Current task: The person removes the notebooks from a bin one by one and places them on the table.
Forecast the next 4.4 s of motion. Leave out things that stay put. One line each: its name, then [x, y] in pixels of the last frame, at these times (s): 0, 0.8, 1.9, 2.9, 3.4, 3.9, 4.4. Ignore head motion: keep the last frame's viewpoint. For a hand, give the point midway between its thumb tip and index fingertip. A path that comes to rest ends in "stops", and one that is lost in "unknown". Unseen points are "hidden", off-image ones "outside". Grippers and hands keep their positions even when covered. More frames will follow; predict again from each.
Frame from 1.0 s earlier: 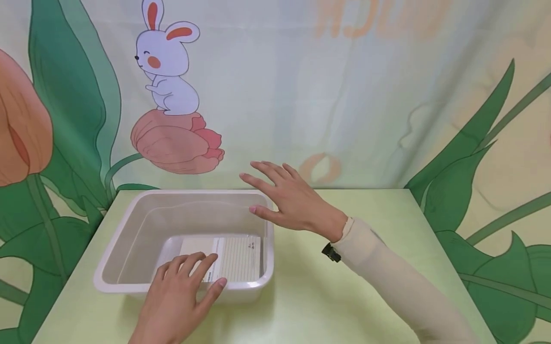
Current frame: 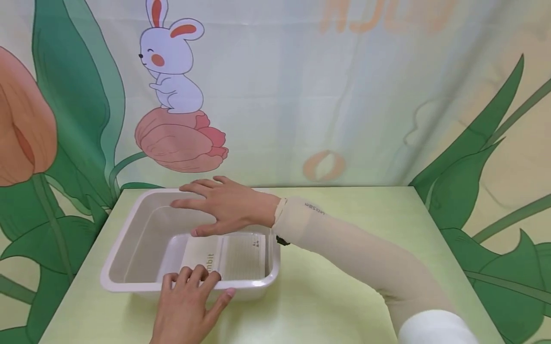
beige Gambit notebook: [224, 257] [224, 257] [225, 260] [219, 250] [217, 238] [211, 219] [221, 189]
right hand: [187, 214] [186, 254] [190, 257] [184, 236] [185, 218] [190, 192] [217, 151]

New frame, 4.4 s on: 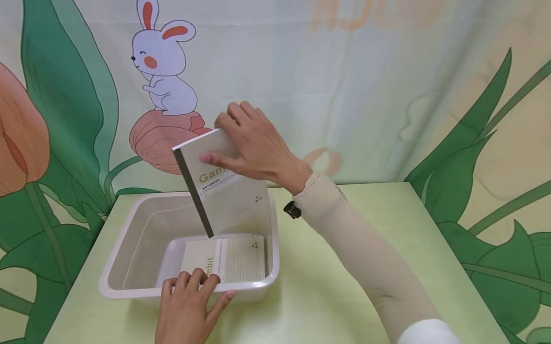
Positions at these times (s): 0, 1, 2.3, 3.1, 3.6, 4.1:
beige Gambit notebook: [221, 181] [321, 188] [309, 224] [307, 222] [304, 217] [304, 217]
right hand: [214, 149] [311, 160] [292, 191] [290, 192] [292, 179] [271, 176]

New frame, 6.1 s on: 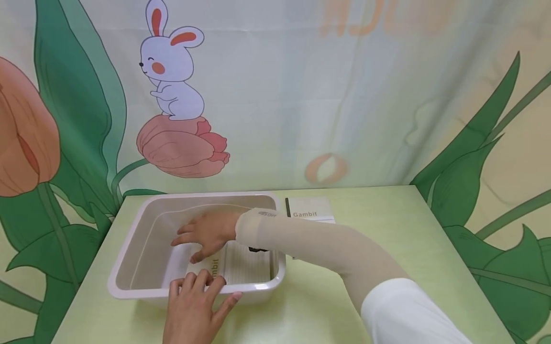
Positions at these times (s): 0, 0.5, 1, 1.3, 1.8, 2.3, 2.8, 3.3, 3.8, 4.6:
beige Gambit notebook: [229, 263] [229, 263] [231, 266] [231, 266] [230, 265] [229, 263] [224, 255] [211, 242] [211, 225] [250, 180]
right hand: [186, 245] [197, 260] [199, 260] [200, 260] [197, 255] [196, 251] [191, 246] [182, 223] [187, 197] [237, 146]

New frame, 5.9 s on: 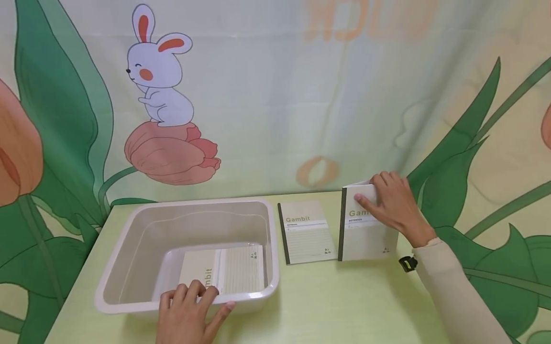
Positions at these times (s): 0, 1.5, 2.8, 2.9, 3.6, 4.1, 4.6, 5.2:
beige Gambit notebook: [369, 222] [355, 224] stops
right hand: [348, 191] [327, 194] [325, 189] [322, 188] [298, 191] [266, 190] [228, 194] [183, 215]

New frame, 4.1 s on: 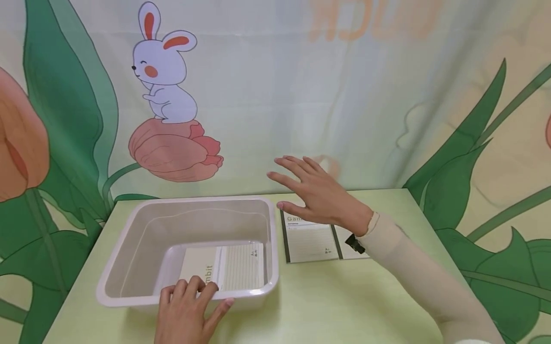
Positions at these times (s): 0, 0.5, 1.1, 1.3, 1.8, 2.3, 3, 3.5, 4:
beige Gambit notebook: [222, 268] [222, 268] [222, 268] [222, 268] [222, 268] [222, 268] [224, 268] [224, 267] [215, 258]
right hand: [268, 188] [230, 191] [185, 212] [176, 223] [180, 245] [190, 256] [193, 260] [190, 263] [182, 250]

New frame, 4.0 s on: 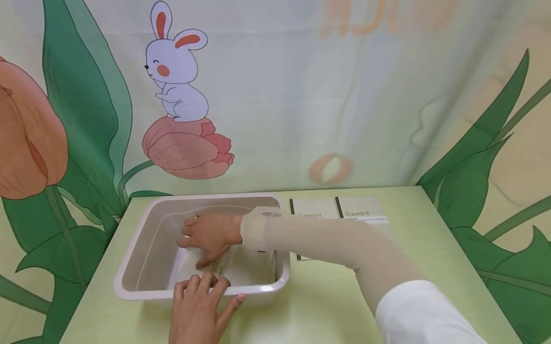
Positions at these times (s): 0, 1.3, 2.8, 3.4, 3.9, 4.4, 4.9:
beige Gambit notebook: [226, 256] [212, 194] [353, 235] [333, 268] [333, 286] [335, 292] [331, 292]
right hand: [193, 246] [212, 169] [341, 199] [317, 227] [311, 239] [312, 245] [306, 221]

